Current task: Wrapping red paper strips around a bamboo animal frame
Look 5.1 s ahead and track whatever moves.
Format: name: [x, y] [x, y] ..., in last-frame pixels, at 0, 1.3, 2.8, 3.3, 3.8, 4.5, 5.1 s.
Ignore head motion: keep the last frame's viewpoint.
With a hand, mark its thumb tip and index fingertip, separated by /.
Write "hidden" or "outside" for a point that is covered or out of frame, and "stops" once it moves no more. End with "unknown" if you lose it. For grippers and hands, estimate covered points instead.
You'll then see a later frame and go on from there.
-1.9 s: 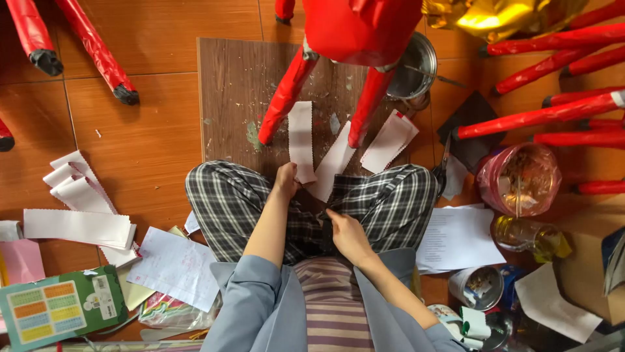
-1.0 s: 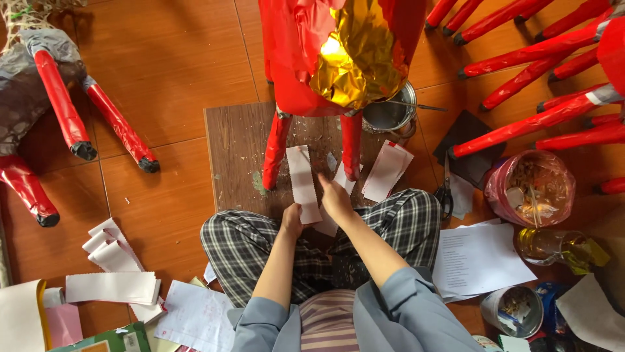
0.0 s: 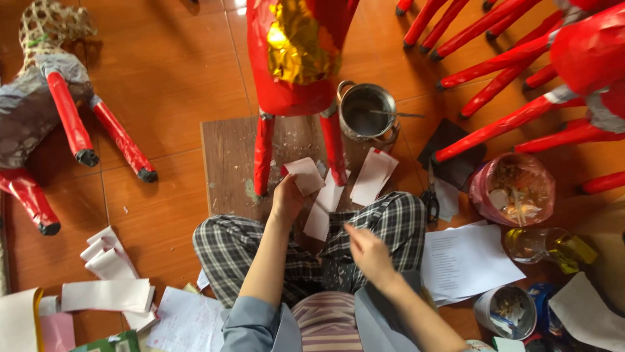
red paper horse with gold muzzle: [296, 68] [296, 68] [285, 34] [283, 32] [282, 32] [278, 21] [290, 48]
red paper strip with white back: [304, 176] [313, 160] outside outside outside outside hidden
left hand: [295, 175]/[303, 173] [243, 180]/[241, 177] outside outside outside [267, 23]/outside [223, 138]/[206, 121]
right hand: [350, 241]/[341, 229] [403, 137]/[388, 128] outside outside outside [312, 9]/outside [344, 154]/[349, 135]

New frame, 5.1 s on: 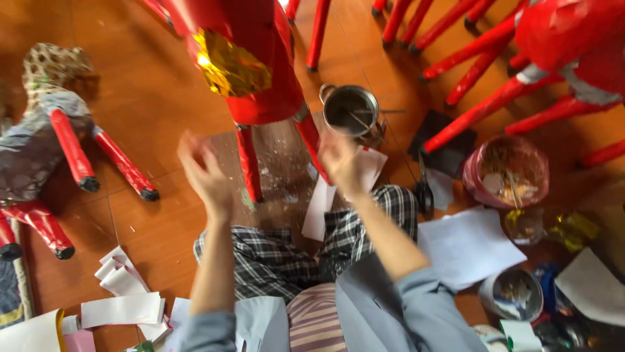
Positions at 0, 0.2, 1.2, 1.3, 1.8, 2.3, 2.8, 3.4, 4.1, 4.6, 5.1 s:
red paper strip with white back: [318, 207] [324, 196] [331, 204] [329, 206] [309, 194] [284, 186] [285, 194] [284, 192] [286, 198] [286, 196] [273, 180]
thin glue stick: hidden hidden [363, 142] [359, 145] [353, 175] [346, 209] [288, 178] [292, 236] [285, 181] [281, 180] hidden
left hand: [203, 148]/[186, 134] [300, 220]/[299, 216] [320, 217]/[318, 224] [318, 216]/[316, 219] [292, 202]/[290, 210] [290, 203]/[288, 206] [291, 212]/[290, 213] [284, 213]/[285, 216] [284, 216]/[283, 218] [288, 213]/[288, 215] [271, 178]/[269, 181]
right hand: [321, 151]/[324, 133] [310, 223]/[311, 222] [368, 162]/[370, 152] [365, 163]/[365, 159] [365, 159]/[360, 152] [347, 204]/[340, 204] [309, 195]/[299, 184] [317, 257]/[307, 246] [302, 203]/[293, 192] [299, 200]/[288, 190] [343, 233]/[334, 221]

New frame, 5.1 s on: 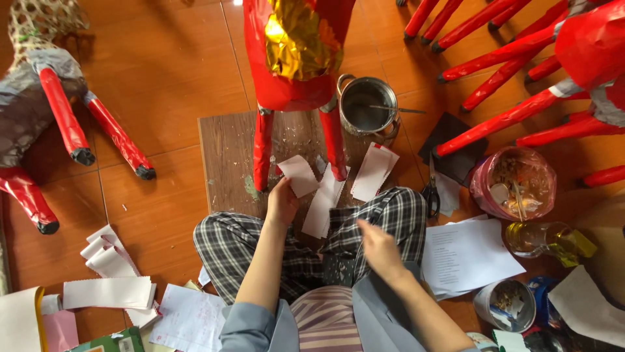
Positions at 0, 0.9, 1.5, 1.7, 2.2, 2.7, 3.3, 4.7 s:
red paper horse with gold muzzle: [296, 64] [296, 64] [296, 64] [296, 64] [279, 29] [278, 26] [277, 26] [284, 20]
red paper strip with white back: [298, 175] [304, 190] outside [282, 2] [285, 9] [286, 13] [285, 14] [300, 38]
left hand: [293, 172]/[290, 175] [309, 199]/[289, 164] outside outside outside outside outside outside
right hand: [362, 236]/[353, 223] [324, 189]/[323, 190] outside [379, 15]/[367, 14] [349, 21]/[331, 16] [341, 9]/[319, 16] [318, 3]/[300, 7] [365, 29]/outside

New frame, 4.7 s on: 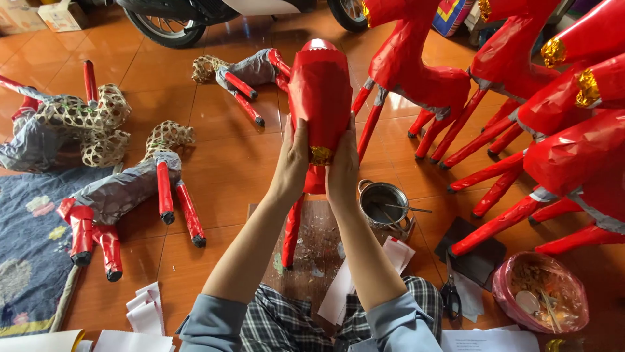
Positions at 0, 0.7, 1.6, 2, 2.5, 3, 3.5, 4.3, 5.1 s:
left hand: [302, 107]/[287, 101] [314, 133]/[279, 117] [314, 137]/[283, 111] [316, 135]/[287, 106] [319, 135]/[291, 102] [274, 105]/[302, 121] [317, 125]/[295, 107] [307, 133]/[299, 117] [301, 115]/[316, 110]
right hand: [350, 129]/[350, 108] [298, 161]/[291, 145] [333, 144]/[317, 142] [334, 145]/[320, 141] [334, 146]/[320, 143] [344, 154]/[323, 155] [340, 141]/[354, 124] [340, 142]/[349, 125] [337, 149]/[333, 134]

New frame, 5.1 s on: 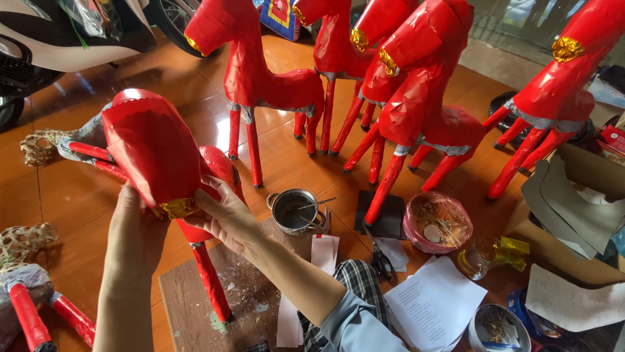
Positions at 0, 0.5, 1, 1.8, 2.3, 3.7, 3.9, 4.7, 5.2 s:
red paper horse with gold muzzle: [181, 181] [179, 181] [175, 180] [192, 182] [167, 174] [181, 244] [180, 247] [186, 249] [186, 249]
left hand: [135, 178]/[156, 165] [99, 171]/[140, 152] [94, 186]/[127, 172] [238, 266]/[242, 256] [239, 232]/[221, 225] outside outside outside outside
right hand: [199, 193]/[195, 177] [197, 197]/[189, 188] [201, 201]/[199, 192] [327, 270]/[315, 264] [329, 262]/[316, 261] [229, 293]/[236, 291] [245, 285]/[246, 290] [281, 326]/[280, 325] outside

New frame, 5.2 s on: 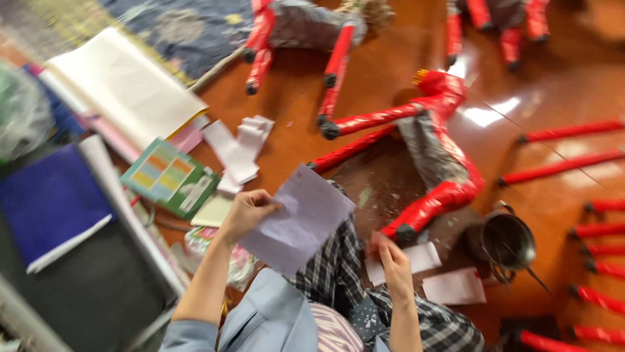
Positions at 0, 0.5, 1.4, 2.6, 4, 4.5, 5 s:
white paper sheet with handwriting: [296, 219] [376, 234] [383, 262] [388, 311] [393, 303] [367, 270] [377, 248]
left hand: [281, 207]/[277, 210] [333, 207]/[330, 190] [384, 267]/[369, 264] [374, 308]/[383, 298] [390, 286]/[401, 289] unknown
right hand: [382, 243]/[373, 237] [385, 243]/[392, 247] [390, 253]/[387, 264] [380, 291]/[393, 279] [393, 266]/[386, 272] [406, 274]/[404, 289] [385, 282]/[383, 282]

